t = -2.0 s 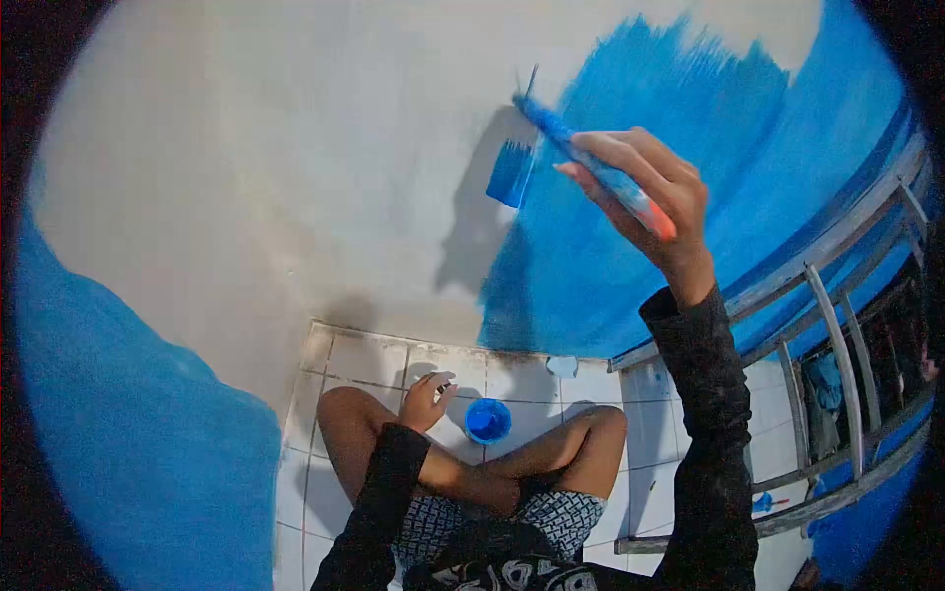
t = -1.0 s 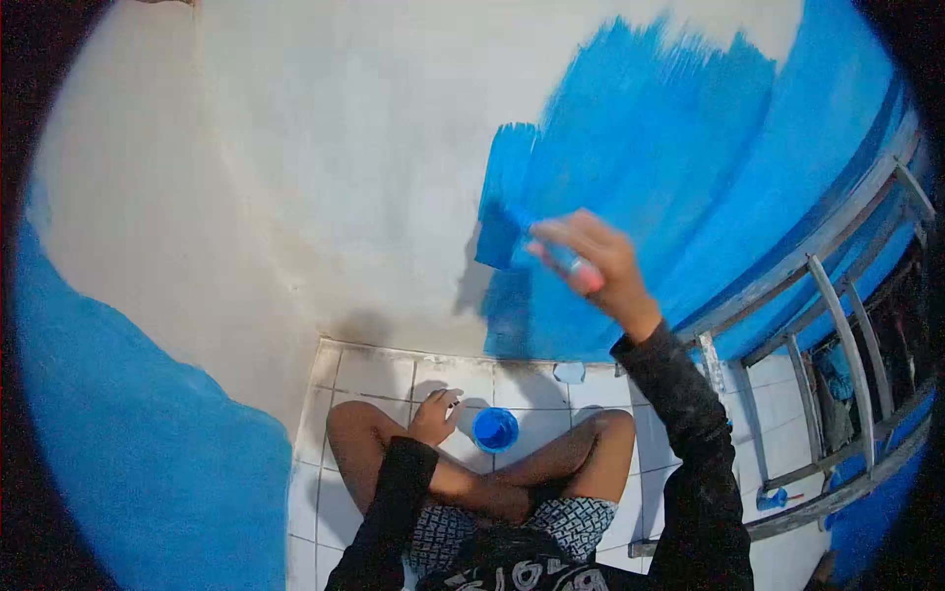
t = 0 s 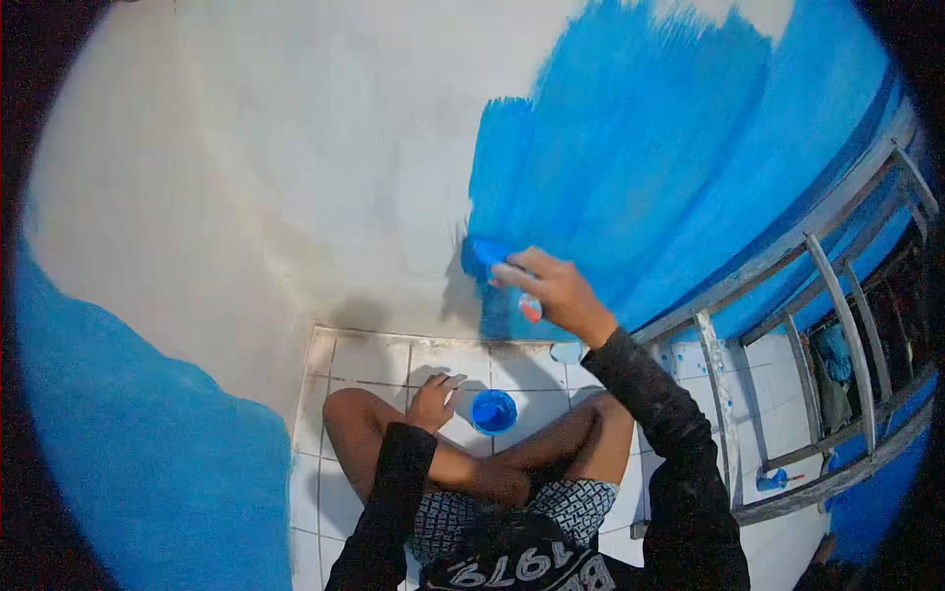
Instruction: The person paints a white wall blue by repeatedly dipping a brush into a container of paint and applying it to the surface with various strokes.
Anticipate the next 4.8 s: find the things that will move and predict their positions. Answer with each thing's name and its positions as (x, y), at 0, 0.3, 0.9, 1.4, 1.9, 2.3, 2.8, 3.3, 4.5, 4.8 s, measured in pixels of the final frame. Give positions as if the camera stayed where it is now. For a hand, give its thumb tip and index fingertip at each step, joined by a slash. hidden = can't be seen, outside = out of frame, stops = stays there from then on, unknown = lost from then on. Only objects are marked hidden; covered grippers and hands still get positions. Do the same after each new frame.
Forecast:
paintbrush with orange-tipped handle: (503, 273) (510, 259) (533, 275) (509, 313) (497, 298) (484, 321) (489, 336) (489, 322) (488, 332) (482, 313)
right hand: (519, 295)/(497, 273) (524, 295)/(504, 273) (547, 301)/(530, 276) (525, 338)/(507, 318) (508, 326)/(492, 304) (497, 347)/(480, 330) (496, 352)/(485, 337) (500, 334)/(490, 316) (499, 345)/(487, 333) (485, 322)/(477, 310)

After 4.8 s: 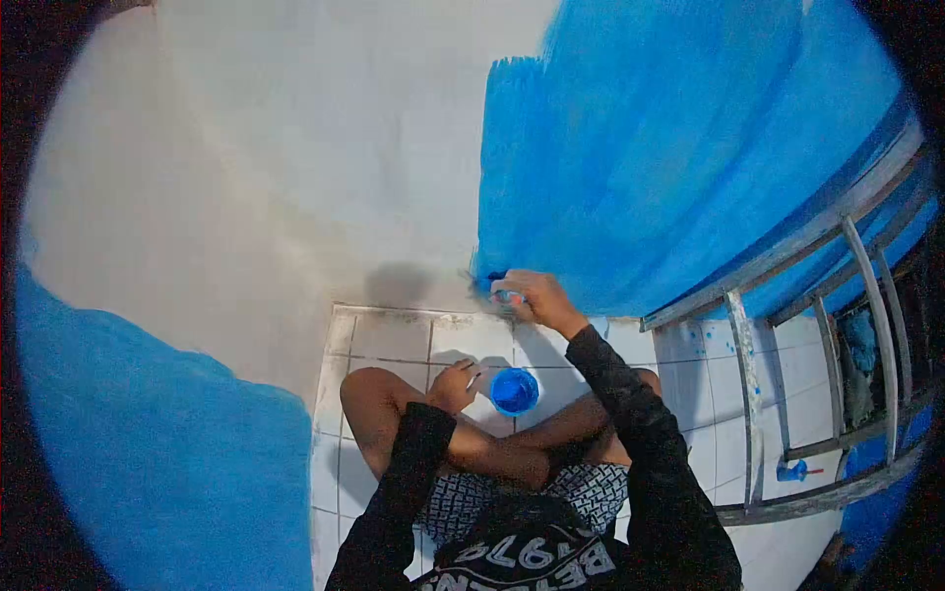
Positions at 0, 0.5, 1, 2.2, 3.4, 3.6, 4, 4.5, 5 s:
paintbrush with orange-tipped handle: (502, 290) (508, 258) (495, 306) (514, 315) (508, 309) (510, 303) (487, 308) (521, 265) (487, 295)
right hand: (505, 299)/(496, 287) (521, 285)/(507, 264) (499, 315)/(494, 309) (518, 321)/(514, 309) (510, 316)/(503, 305) (518, 314)/(510, 302) (493, 318)/(484, 309) (522, 271)/(515, 261) (499, 308)/(485, 294)

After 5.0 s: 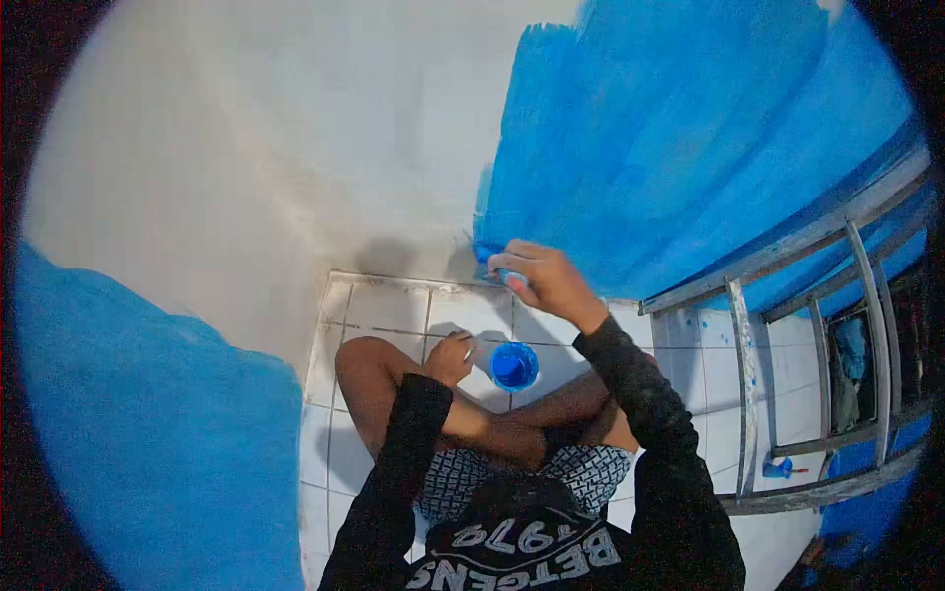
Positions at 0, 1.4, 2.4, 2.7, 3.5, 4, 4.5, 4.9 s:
paintbrush with orange-tipped handle: (498, 264) (563, 150) outside (564, 106) (590, 5) outside (555, 127) (509, 194)
right hand: (509, 278)/(496, 263) (569, 154)/(563, 144) outside (572, 140)/(554, 113) (598, 44)/(576, 11) outside (563, 159)/(538, 138) (513, 212)/(506, 195)

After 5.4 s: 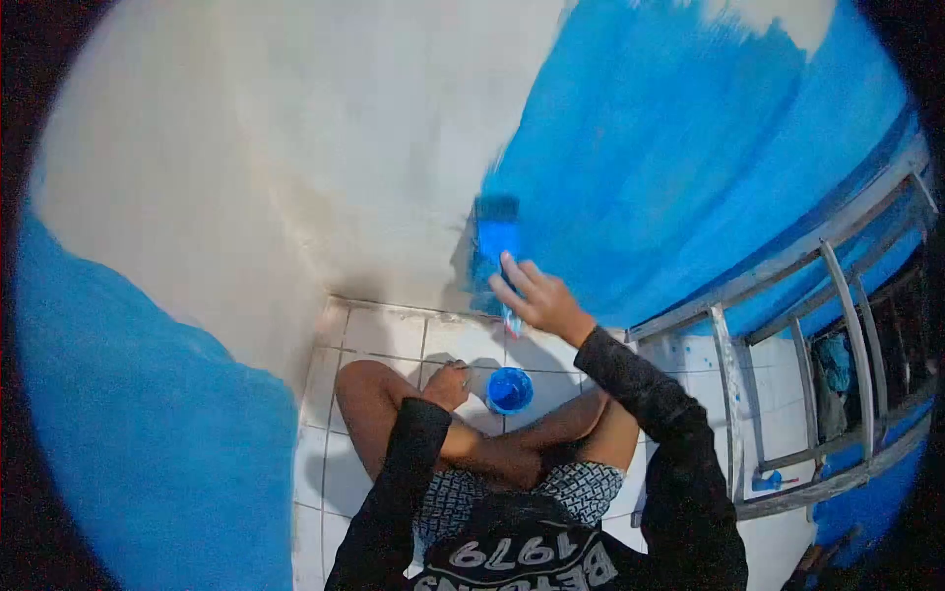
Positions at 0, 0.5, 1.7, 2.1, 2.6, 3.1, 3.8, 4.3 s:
paintbrush with orange-tipped handle: (502, 259) (514, 262) (482, 279) (489, 280) (485, 279) (494, 279) (498, 266) (480, 290)
right hand: (513, 291)/(496, 277) (506, 276)/(506, 266) (489, 295)/(480, 287) (494, 287)/(490, 276) (491, 283)/(489, 272) (489, 283)/(491, 275) (496, 277)/(495, 263) (492, 301)/(485, 290)

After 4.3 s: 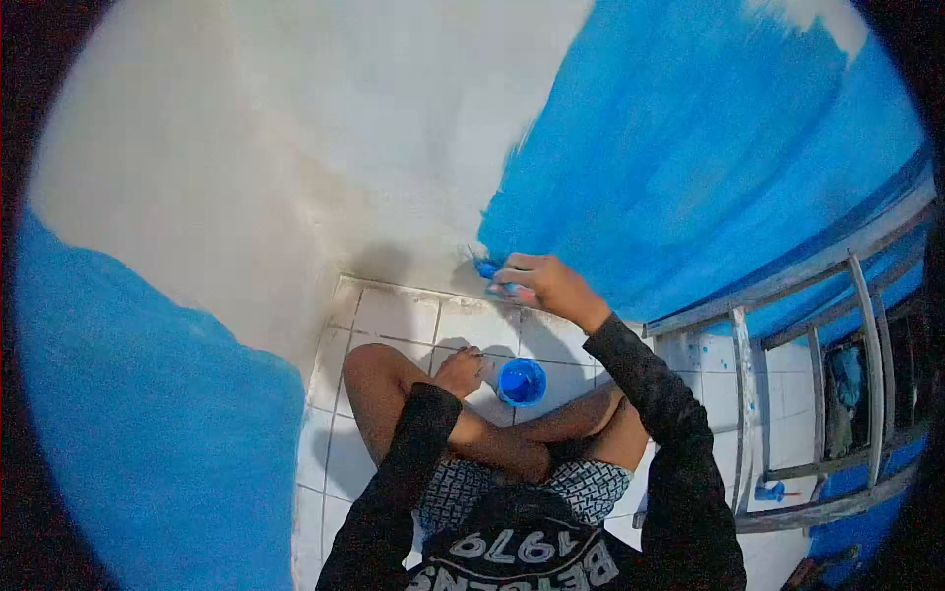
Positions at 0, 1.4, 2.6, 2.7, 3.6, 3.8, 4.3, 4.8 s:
paintbrush with orange-tipped handle: (499, 278) (492, 296) (568, 343) (568, 340) (549, 289) (528, 291) (524, 303) (510, 305)
small cup of blue paint: (520, 381) (520, 381) (520, 381) (522, 381) (474, 356) (459, 352) stops
left hand: (489, 369)/(482, 368) (486, 369)/(483, 364) (519, 419)/(516, 348) (525, 422)/(529, 352) (489, 379)/(468, 321) (477, 371)/(450, 322) stops
right hand: (511, 290)/(504, 278) (501, 314)/(482, 296) (584, 363)/(569, 357) (579, 366)/(566, 357) (559, 307)/(576, 297) (530, 313)/(548, 308) (519, 303)/(532, 292) (518, 323)/(514, 297)

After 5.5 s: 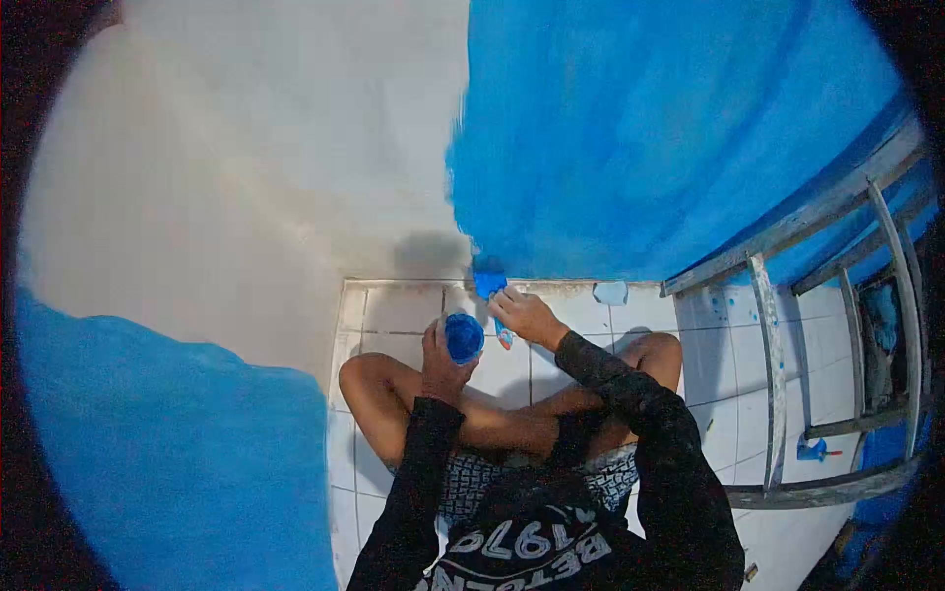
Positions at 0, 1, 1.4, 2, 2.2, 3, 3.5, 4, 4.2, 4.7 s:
paintbrush with orange-tipped handle: (495, 300) (489, 276) (512, 266) (508, 273) (501, 293) (506, 299) (519, 287) (579, 314) (559, 318) (507, 303)
small cup of blue paint: (461, 337) (466, 336) (465, 335) (465, 336) (466, 335) (467, 334) (467, 334) (473, 338) (482, 347) (473, 350)
left hand: (477, 353)/(443, 316) (479, 352)/(448, 313) (480, 350)/(447, 313) (481, 351)/(447, 314) (481, 350)/(448, 313) (483, 351)/(449, 312) (481, 354)/(450, 314) (487, 355)/(455, 312) (493, 368)/(465, 318) (478, 367)/(458, 320)
right hand: (502, 312)/(495, 302) (502, 290)/(488, 275) (518, 281)/(512, 254) (516, 295)/(501, 270) (515, 304)/(504, 285) (515, 311)/(503, 291) (528, 306)/(517, 283) (602, 315)/(588, 317) (581, 314)/(562, 319) (520, 296)/(514, 297)

